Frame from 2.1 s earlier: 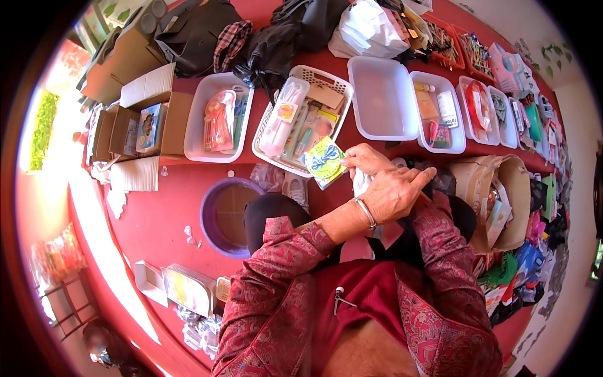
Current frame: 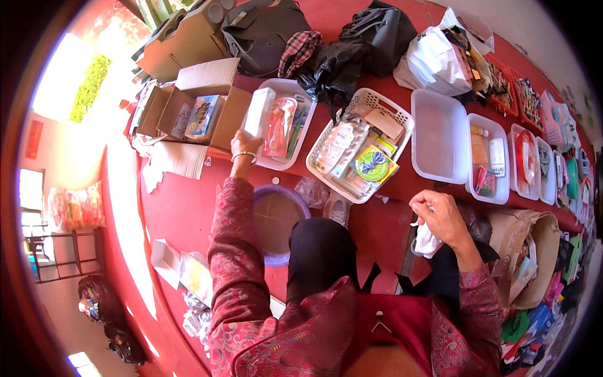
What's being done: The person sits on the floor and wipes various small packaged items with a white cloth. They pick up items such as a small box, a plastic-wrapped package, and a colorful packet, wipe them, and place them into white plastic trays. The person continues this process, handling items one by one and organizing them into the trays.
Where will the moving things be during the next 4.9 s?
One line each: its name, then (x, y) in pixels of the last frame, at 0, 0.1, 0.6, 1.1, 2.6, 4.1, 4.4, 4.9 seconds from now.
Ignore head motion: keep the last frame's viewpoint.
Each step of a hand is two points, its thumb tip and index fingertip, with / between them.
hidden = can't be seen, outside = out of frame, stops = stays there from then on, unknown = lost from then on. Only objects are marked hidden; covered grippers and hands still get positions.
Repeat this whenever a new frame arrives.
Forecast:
white cloth: (427, 239) (426, 238) (423, 239) (418, 237) (473, 160) (402, 191) (421, 181) (401, 172)
yellow-green packet with blue pattern: (374, 165) (374, 165) (374, 165) (374, 165) hidden (383, 159) (405, 151) (368, 171)
left hand: (260, 142)/(249, 139) (264, 138)/(253, 133) (259, 137)/(261, 119) (283, 124)/(282, 93) (442, 150)/(446, 156) (418, 283)/(425, 264) (416, 284)/(426, 263) (422, 281)/(437, 257)
right hand: (416, 203)/(416, 208) (415, 203)/(416, 207) (412, 204)/(413, 207) (413, 197)/(414, 201) (483, 144)/(478, 146) (391, 164)/(393, 169) (416, 151)/(412, 154) (380, 164)/(384, 160)

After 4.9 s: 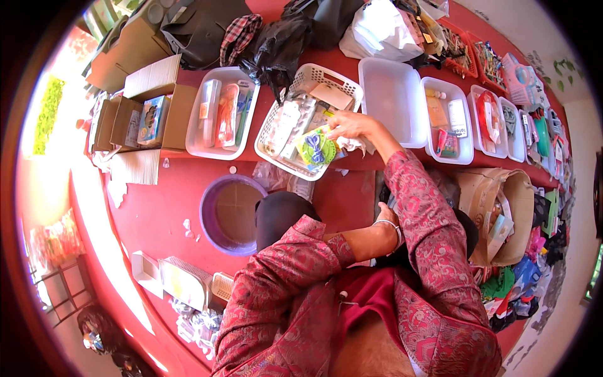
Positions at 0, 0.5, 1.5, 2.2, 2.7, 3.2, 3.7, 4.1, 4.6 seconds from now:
white cloth: (353, 143) (344, 129) (365, 115) (343, 157) (331, 152) (460, 154) (396, 126) (407, 133) (453, 155)
white perforated basket of packets: (309, 122) (309, 122) (309, 121) (302, 112) stops
left hand: (393, 250)/(404, 223) (417, 242)/(423, 225) (412, 243)/(418, 220) (390, 242)/(391, 219) (390, 242)/(394, 224) (396, 188)/(398, 171) (403, 126)/(408, 125) (400, 109)/(408, 122) (414, 131)/(417, 130)
right hand: (330, 138)/(334, 134) (308, 137)/(313, 139) (332, 102)/(333, 101) (332, 130)/(331, 122) (316, 129)/(323, 128) (473, 131)/(467, 133) (409, 123)/(410, 122) (423, 116)/(401, 117) (465, 146)/(462, 148)

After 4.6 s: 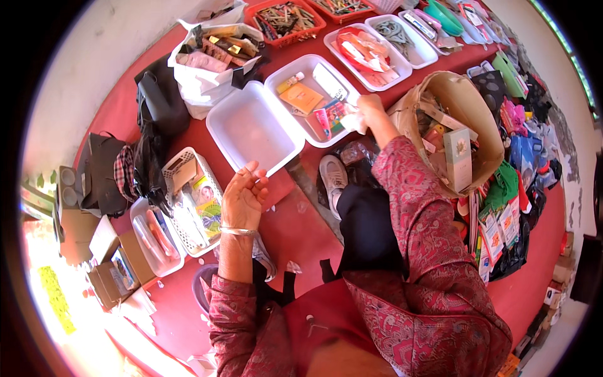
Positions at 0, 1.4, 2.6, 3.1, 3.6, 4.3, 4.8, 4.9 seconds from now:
white cloth: (352, 119) hidden (266, 135) (231, 181) (224, 230) (266, 207) (320, 192) (327, 197)
green Totoro blister pack with pink item: (331, 83) (237, 172) (256, 199) (245, 192) (220, 179) (201, 182) (245, 202) (260, 215)
left hand: (245, 174)/(254, 164) (227, 169)/(253, 156) (231, 188)/(265, 170) (213, 184)/(240, 167) (206, 181)/(228, 162) (183, 188)/(193, 163) (182, 194)/(214, 176) (212, 196)/(239, 184)
right hand: (356, 102)/(356, 105) (268, 175)/(273, 177) (266, 123)/(265, 111) (238, 193)/(240, 185) (227, 215)/(227, 213) (241, 173)/(235, 174) (298, 176)/(296, 177) (306, 188)/(305, 187)

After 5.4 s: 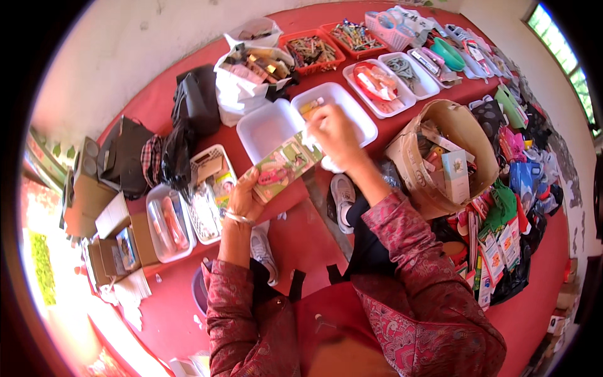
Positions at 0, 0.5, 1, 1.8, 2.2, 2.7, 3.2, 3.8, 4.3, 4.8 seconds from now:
white cloth: (323, 155) (324, 166) (312, 175) (250, 170) (295, 168) (279, 158) (263, 176) (295, 189) (266, 169) (285, 177)
green Totoro blister pack with pink item: (286, 165) (238, 149) (273, 170) (261, 183) (256, 173) (270, 176) (268, 175) (245, 161) (239, 162) (253, 158)
left hand: (255, 167)/(273, 163) (219, 167)/(229, 152) (232, 172)/(266, 160) (245, 165)/(265, 156) (230, 163)/(255, 149) (243, 163)/(270, 151) (247, 164)/(269, 154) (216, 164)/(243, 144) (237, 162)/(251, 149) (252, 158)/(263, 151)
right hand: (309, 124)/(318, 119) (304, 145)/(310, 146) (292, 147)/(285, 147) (256, 173)/(260, 159) (277, 141)/(275, 142) (284, 144)/(288, 142) (262, 165)/(265, 158) (270, 163)/(276, 174) (264, 170)/(263, 161) (276, 165)/(270, 160)

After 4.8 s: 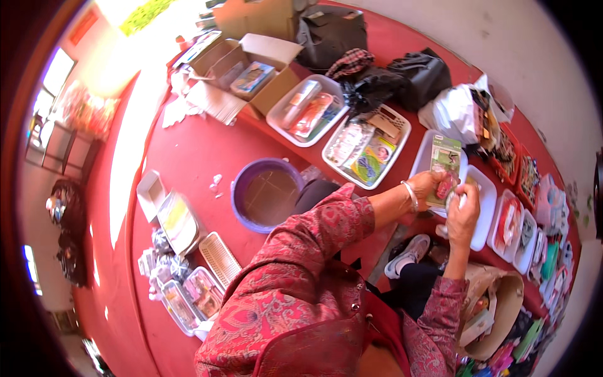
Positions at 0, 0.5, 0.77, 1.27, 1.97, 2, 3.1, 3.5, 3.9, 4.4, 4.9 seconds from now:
white cloth: (452, 209) (459, 205) (471, 216) (463, 223) (466, 219) (470, 221) (479, 212) (459, 223) (458, 221) (461, 216) (443, 225)
green Totoro blister pack with pink item: (444, 171) (454, 192) (441, 183) (461, 190) (451, 180) (451, 178) (454, 170) (461, 184) (446, 188) (432, 163) (442, 164)
left hand: (444, 170)/(453, 176) (450, 186)/(454, 192) (443, 178)/(449, 188) (447, 190)/(456, 188) (440, 188)/(445, 178) (442, 185)/(447, 175) (443, 180)/(449, 169) (444, 179)/(455, 182) (443, 179)/(451, 184) (427, 153)/(433, 151) (434, 157)/(440, 152)
right hand: (458, 197)/(460, 191) (465, 193)/(469, 187) (492, 192)/(493, 192) (485, 192)/(478, 192) (480, 198)/(480, 193) (488, 201)/(487, 196) (505, 197)/(502, 195) (470, 191)/(465, 193) (472, 190)/(470, 193) (475, 195)/(476, 198) (448, 191)/(449, 193)

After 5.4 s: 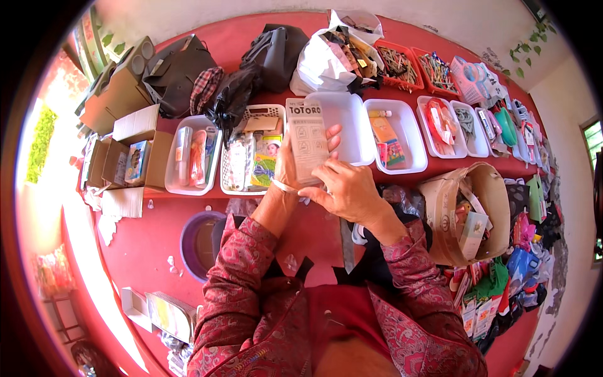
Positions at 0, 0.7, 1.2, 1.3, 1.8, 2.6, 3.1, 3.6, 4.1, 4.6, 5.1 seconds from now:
white cloth: (358, 232) (360, 177) (356, 179) (361, 186) (351, 228) (344, 177) (346, 173) (341, 178) (345, 180) (351, 205) (375, 155)
green Totoro blister pack with pink item: (308, 140) (333, 162) (325, 161) (324, 159) (318, 148) (313, 143) (314, 143) (312, 134) (320, 140) (316, 148) (332, 167)
left hand: (291, 124)/(323, 117) (327, 141)/(349, 151) (310, 137)/(338, 140) (310, 137)/(337, 139) (302, 129)/(329, 128) (290, 130)/(308, 135) (293, 130)/(299, 135) (287, 120)/(313, 111) (296, 124)/(320, 117) (303, 130)/(330, 130) (322, 146)/(344, 153)
right hand: (313, 182)/(322, 175) (346, 136)/(354, 130) (340, 149)/(349, 135) (332, 159)/(340, 146) (319, 193)/(325, 157) (341, 159)/(341, 155) (344, 151)/(345, 143) (330, 167)/(332, 163) (344, 153)/(349, 150) (343, 164)/(343, 164) (385, 114)/(383, 122)

